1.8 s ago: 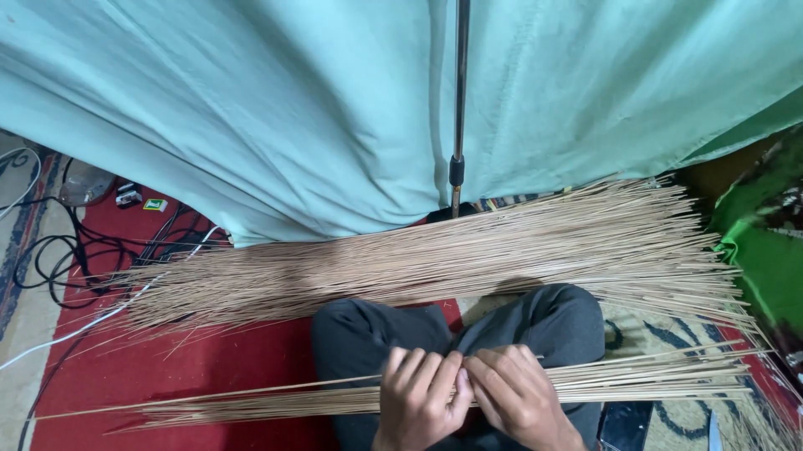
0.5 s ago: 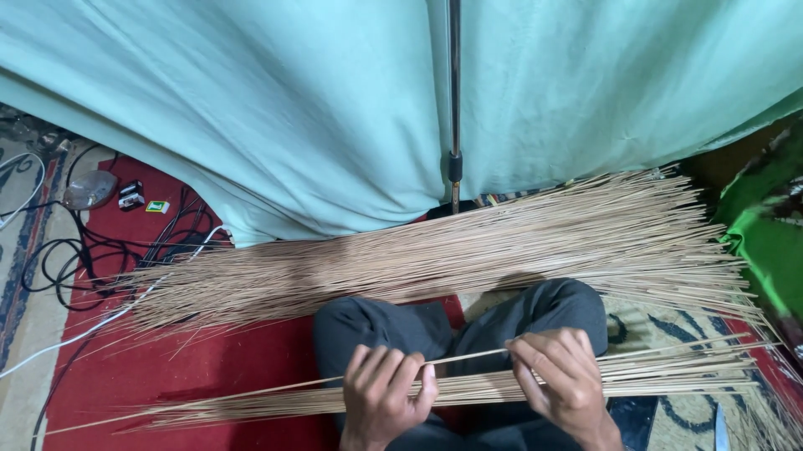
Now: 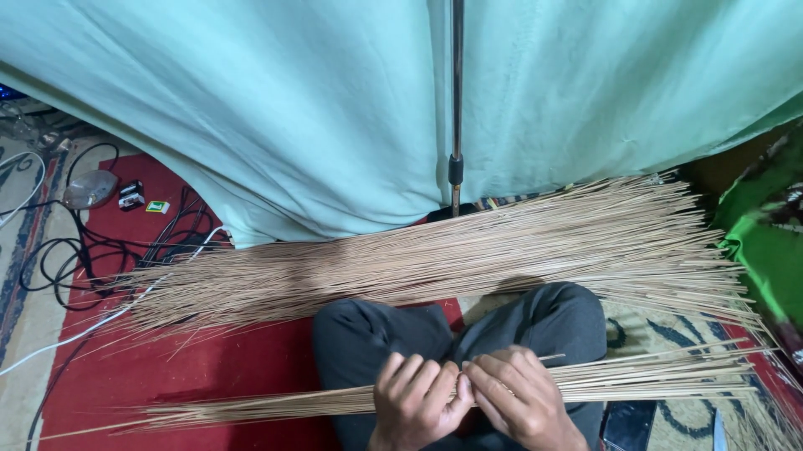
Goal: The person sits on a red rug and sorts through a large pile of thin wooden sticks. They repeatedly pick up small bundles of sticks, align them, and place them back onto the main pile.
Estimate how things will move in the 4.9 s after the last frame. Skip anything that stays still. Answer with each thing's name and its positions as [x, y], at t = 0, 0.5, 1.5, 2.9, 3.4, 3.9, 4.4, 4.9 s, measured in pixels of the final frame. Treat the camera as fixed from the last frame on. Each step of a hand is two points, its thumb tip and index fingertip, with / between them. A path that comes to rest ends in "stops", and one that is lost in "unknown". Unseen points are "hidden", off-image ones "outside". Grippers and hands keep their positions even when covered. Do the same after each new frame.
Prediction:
thin wooden stick: [307, 396] [318, 380] [356, 374] [392, 378] [425, 364] [449, 369] [464, 358] [478, 367]
left hand: [467, 371]/[452, 373] [420, 365]/[410, 369] [424, 364]/[414, 368] [456, 375]/[444, 377] [420, 364]/[414, 369] [452, 366]/[442, 378] [412, 365]/[410, 369] [446, 367]/[444, 369]
right hand: [468, 386]/[468, 369] [500, 364]/[499, 351] [499, 360]/[503, 353] [461, 380]/[462, 368] [489, 361]/[489, 355] [460, 377]/[459, 364] [485, 360]/[486, 351] [459, 376]/[459, 363]

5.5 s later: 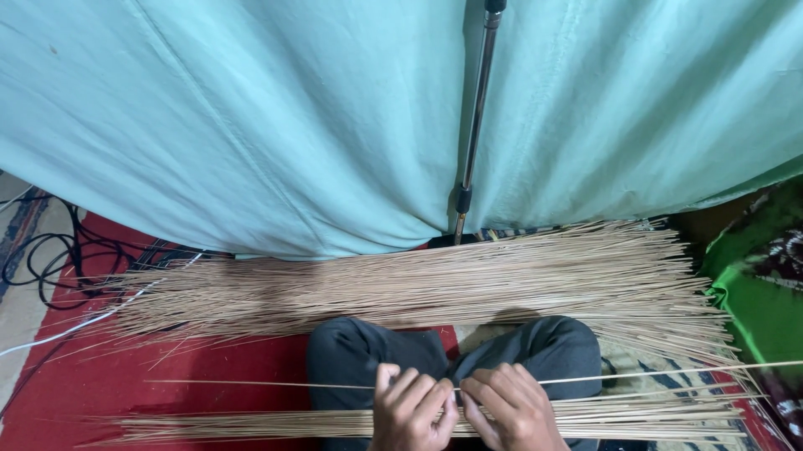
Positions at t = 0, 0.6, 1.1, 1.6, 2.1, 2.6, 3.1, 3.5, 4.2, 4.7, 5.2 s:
thin wooden stick: [489, 387] [501, 374] [506, 377] [496, 381] [467, 380] [451, 378] [439, 383] [418, 379] [381, 396] [376, 386] [433, 372]
left hand: [447, 384]/[447, 392] [411, 377]/[412, 380] [431, 382]/[432, 388] [400, 381]/[400, 386] [386, 385]/[385, 377] [382, 383]/[386, 385] [430, 382]/[427, 382] [397, 377]/[397, 382] [436, 386]/[433, 394] [402, 383]/[405, 385] [336, 383]/[337, 381]
right hand: [460, 394]/[462, 384] [487, 378]/[491, 374] [446, 390]/[448, 377] [437, 390]/[440, 378] [439, 388]/[442, 375] [452, 385]/[454, 374] [443, 389]/[445, 378] [473, 381]/[472, 373] [456, 398]/[454, 385] [488, 389]/[486, 376] [561, 385]/[553, 368]

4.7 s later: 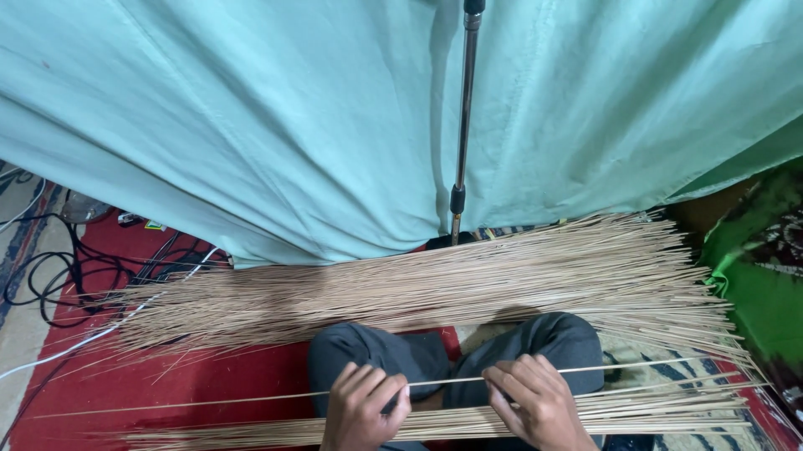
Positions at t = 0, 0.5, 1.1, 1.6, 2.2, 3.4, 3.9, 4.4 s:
thin wooden stick: [376, 388] [434, 372] [448, 386] [447, 389] [446, 391] [449, 409] hidden hidden
left hand: [400, 384]/[403, 386] [337, 387]/[338, 385] [320, 398]/[321, 396] [316, 403]/[317, 403] [309, 407]/[315, 407] [405, 321]/[401, 317] [411, 324]/[407, 319] [415, 313]/[409, 315]
right hand: [485, 386]/[483, 373] [561, 379]/[553, 363] [597, 387]/[588, 378] [603, 387]/[592, 376] [609, 386]/[599, 377] [460, 311]/[467, 305] [454, 316]/[459, 317] [461, 306]/[459, 304]

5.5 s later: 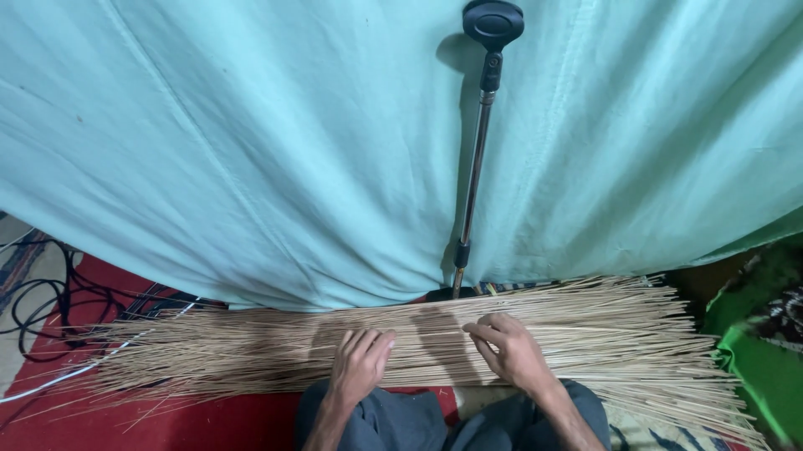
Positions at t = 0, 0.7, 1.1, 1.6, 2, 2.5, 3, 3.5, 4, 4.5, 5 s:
thin wooden stick: [433, 332] [457, 401] [458, 410] [472, 408] [479, 383] [466, 401] [446, 383] [432, 403] [403, 396] [383, 407] [362, 404]
left hand: [389, 341]/[394, 335] [303, 422]/[317, 401] [315, 423]/[324, 402] [422, 413]/[425, 403] [372, 403]/[379, 392] [464, 404]/[464, 397] [404, 388]/[406, 384] [465, 401]/[466, 397] [406, 398]/[407, 396] [461, 405]/[463, 398] [416, 396]/[422, 393]
right hand: [473, 337]/[466, 326] [494, 410]/[488, 392] [474, 419]/[470, 406] [451, 424]/[451, 402] [508, 388]/[508, 381] [475, 411]/[472, 398] [530, 392]/[529, 378] [485, 409]/[483, 396] [517, 394]/[516, 383] [479, 414]/[475, 398] [518, 394]/[514, 381]

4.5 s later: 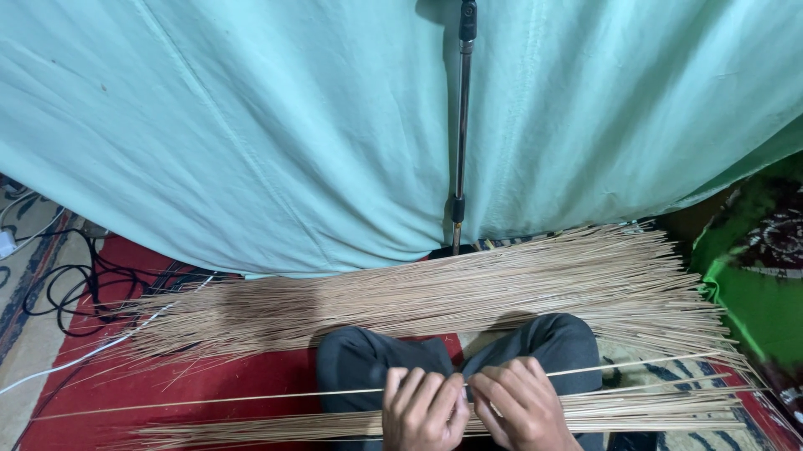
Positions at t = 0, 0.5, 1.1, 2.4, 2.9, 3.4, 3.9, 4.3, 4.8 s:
thin wooden stick: [383, 390] [362, 388] [344, 391] [305, 389] [306, 405] [298, 394] [303, 397] [307, 400] [313, 402]
left hand: [457, 385]/[460, 379] [415, 378]/[420, 376] [465, 379]/[460, 384] [430, 376]/[423, 375] [456, 385]/[451, 388] [449, 382]/[444, 386] [454, 389]/[447, 390] [431, 379]/[423, 380] [443, 379]/[435, 381]
right hand: [475, 394]/[471, 379] [513, 374]/[509, 362] [477, 395]/[471, 375] [490, 378]/[488, 366] [470, 398]/[464, 380] [491, 394]/[509, 355] [477, 396]/[473, 390] [516, 363]/[563, 319] [476, 387]/[468, 372]

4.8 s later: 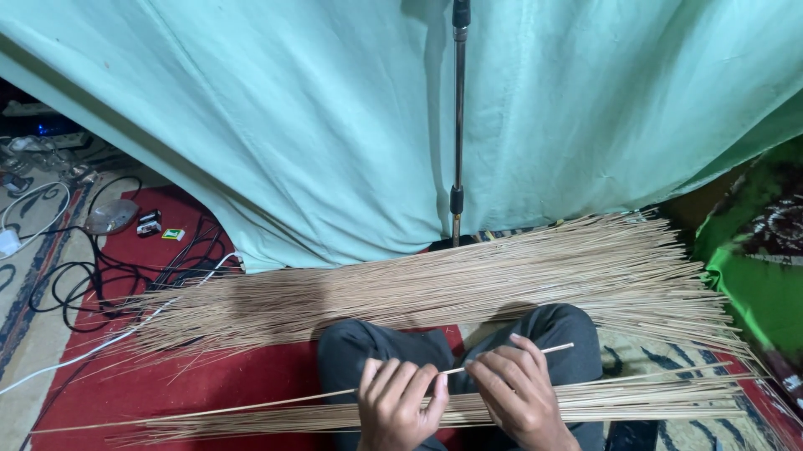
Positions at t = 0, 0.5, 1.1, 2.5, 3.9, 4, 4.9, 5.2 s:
thin wooden stick: [314, 396] [337, 374] [360, 377] [447, 359] [493, 368] stops
left hand: [443, 372]/[435, 374] [417, 365]/[410, 368] [455, 372]/[443, 373] [400, 363]/[396, 363] [439, 363]/[435, 366] [440, 365]/[435, 365] [434, 368]/[431, 369] [424, 366]/[421, 361]
right hand: [477, 379]/[468, 364] [510, 365]/[514, 355] [483, 378]/[479, 366] [513, 358]/[515, 352] [478, 371]/[479, 365] [480, 372]/[481, 364] [485, 371]/[486, 363] [495, 369]/[494, 361]

